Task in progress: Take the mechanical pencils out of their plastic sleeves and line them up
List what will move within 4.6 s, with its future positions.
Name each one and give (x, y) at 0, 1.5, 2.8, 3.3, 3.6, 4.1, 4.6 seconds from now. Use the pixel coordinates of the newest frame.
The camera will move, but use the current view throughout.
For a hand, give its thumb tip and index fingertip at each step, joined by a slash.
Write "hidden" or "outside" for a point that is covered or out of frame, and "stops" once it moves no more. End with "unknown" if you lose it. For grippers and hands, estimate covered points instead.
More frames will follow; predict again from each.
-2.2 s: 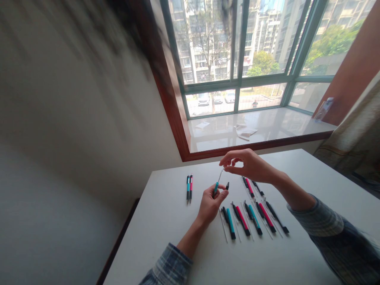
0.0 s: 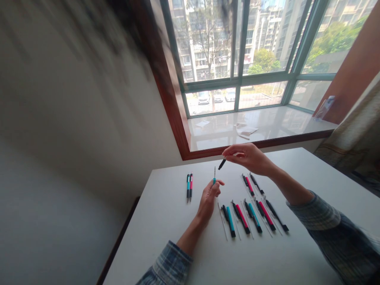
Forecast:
teal pen barrel: (214, 181) (219, 184) (222, 180) stops
black pen grip section: (222, 164) (220, 174) (224, 175) stops
right hand: (227, 159)/(222, 157) (222, 169)/(218, 167) (221, 172)/(227, 173) (222, 175)/(221, 172) (221, 176)/(224, 173) (221, 176)/(221, 176) (219, 173)/(228, 176)

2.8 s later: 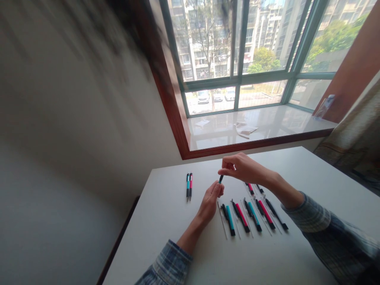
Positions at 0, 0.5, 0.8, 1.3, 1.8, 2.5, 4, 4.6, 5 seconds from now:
teal pen barrel: (220, 180) (220, 181) (219, 181) (220, 180) (220, 180) (220, 180) (204, 176) (199, 180) (192, 184)
left hand: (220, 182)/(223, 193) (220, 182)/(223, 193) (219, 182)/(223, 193) (219, 182)/(223, 192) (220, 182)/(224, 193) (221, 183)/(223, 193) (183, 171)/(192, 171) (170, 171)/(172, 169) (178, 170)/(178, 167)
right hand: (219, 173)/(225, 173) (220, 175)/(219, 173) (219, 176)/(222, 174) (219, 176)/(219, 176) (217, 173)/(226, 176) (218, 172)/(227, 175) (220, 181)/(217, 180) (205, 188)/(202, 182) (195, 193)/(194, 182)

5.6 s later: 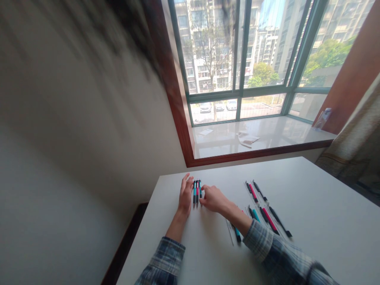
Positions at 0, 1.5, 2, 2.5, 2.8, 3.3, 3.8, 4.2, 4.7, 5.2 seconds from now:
teal pen barrel: (200, 190) (208, 188) stops
black pen grip section: (232, 217) (232, 217) (232, 217) (232, 217) (232, 217) (224, 195) (222, 195) (225, 196) stops
left hand: (190, 177)/(190, 174) (222, 195)/(224, 194) (222, 199)/(224, 200) (236, 224)/(236, 207) (236, 225)/(236, 210) (228, 203)/(226, 191) (225, 195)/(226, 192) (229, 198)/(229, 196) stops
right hand: (202, 200)/(201, 193) (230, 212)/(228, 213) (229, 215)/(228, 211) (233, 195)/(235, 197) (233, 196)/(234, 198) (235, 188)/(234, 190) (235, 192)/(233, 189) (234, 194)/(233, 191) stops

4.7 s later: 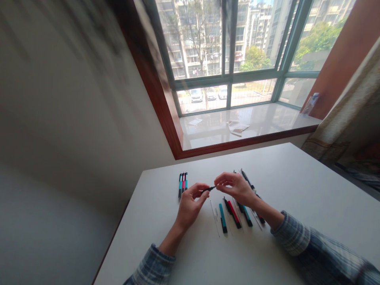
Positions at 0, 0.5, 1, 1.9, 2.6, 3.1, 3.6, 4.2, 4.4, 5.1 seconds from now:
teal pen barrel: (223, 218) (223, 218) (223, 218) (223, 218) (223, 218) (223, 218) (223, 218) (223, 218) (223, 219) (209, 197)
right hand: (216, 188)/(214, 184) (216, 188)/(215, 186) (216, 188)/(214, 185) (215, 187)/(213, 186) (216, 184)/(213, 184) (216, 188)/(221, 195) (215, 189)/(216, 190) (228, 245)/(212, 198) (229, 244)/(212, 201) (213, 210)/(200, 182)

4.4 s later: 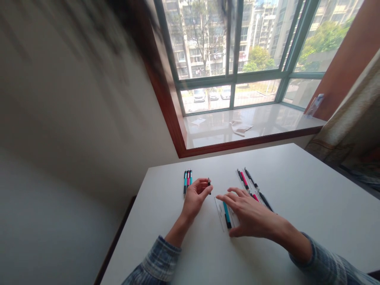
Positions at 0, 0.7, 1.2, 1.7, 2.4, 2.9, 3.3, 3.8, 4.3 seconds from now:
teal pen barrel: (227, 215) (213, 193) (208, 184) (211, 184) (218, 193) (219, 195) (217, 191) (213, 187) (207, 182)
black pen grip section: (210, 186) (209, 185) (204, 179) (207, 180) (215, 186) (217, 190) (215, 187) (210, 182) (203, 178)
thin pen refill: (219, 215) (219, 215) (219, 215) (219, 215) (219, 215) (219, 215) (219, 215) (219, 209) (220, 202)
small white pen plunger: hidden hidden hidden (223, 212) (223, 188) (223, 184) hidden hidden hidden
left hand: (214, 186)/(211, 183) (214, 188)/(214, 183) (210, 183)/(206, 178) (213, 184)/(209, 180) (221, 192)/(220, 186) (224, 194)/(223, 190) (221, 192)/(220, 186) (215, 186)/(213, 182) (209, 182)/(206, 178)
right hand: (233, 237)/(216, 197) (217, 206)/(205, 179) (224, 199)/(223, 200) (224, 220)/(223, 213) (223, 193)/(222, 190) (225, 185)/(225, 184) (224, 185)/(222, 185) (220, 214)/(220, 220) (223, 197)/(222, 201)

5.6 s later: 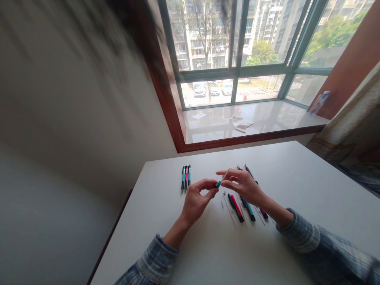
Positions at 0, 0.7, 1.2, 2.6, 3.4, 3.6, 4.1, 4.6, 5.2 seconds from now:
teal pen barrel: (217, 185) (208, 179) (211, 181) (216, 184) (219, 183) (221, 182) (214, 183) stops
black pen grip section: (214, 186) (205, 178) (208, 182) (212, 185) (216, 184) (217, 184) (234, 159) (231, 163) (224, 174)
thin pen refill: (224, 176) (210, 170) (217, 172) (222, 177) (220, 175) (219, 174) (218, 172) (222, 174) hidden
small pen spring: (222, 204) (221, 206) (223, 177) (226, 173) hidden hidden hidden hidden hidden
left hand: (220, 188)/(219, 184) (211, 181)/(208, 177) (213, 185)/(212, 180) (216, 187)/(218, 183) (221, 187)/(215, 170) (221, 188)/(216, 170) (215, 188)/(214, 185) stops
right hand: (222, 182)/(218, 179) (222, 209)/(221, 210) (223, 178)/(224, 179) (228, 173)/(228, 166) (218, 187)/(216, 171) (219, 186)/(215, 173) (243, 158)/(246, 144) (238, 161)/(239, 147) (229, 172)/(227, 160)

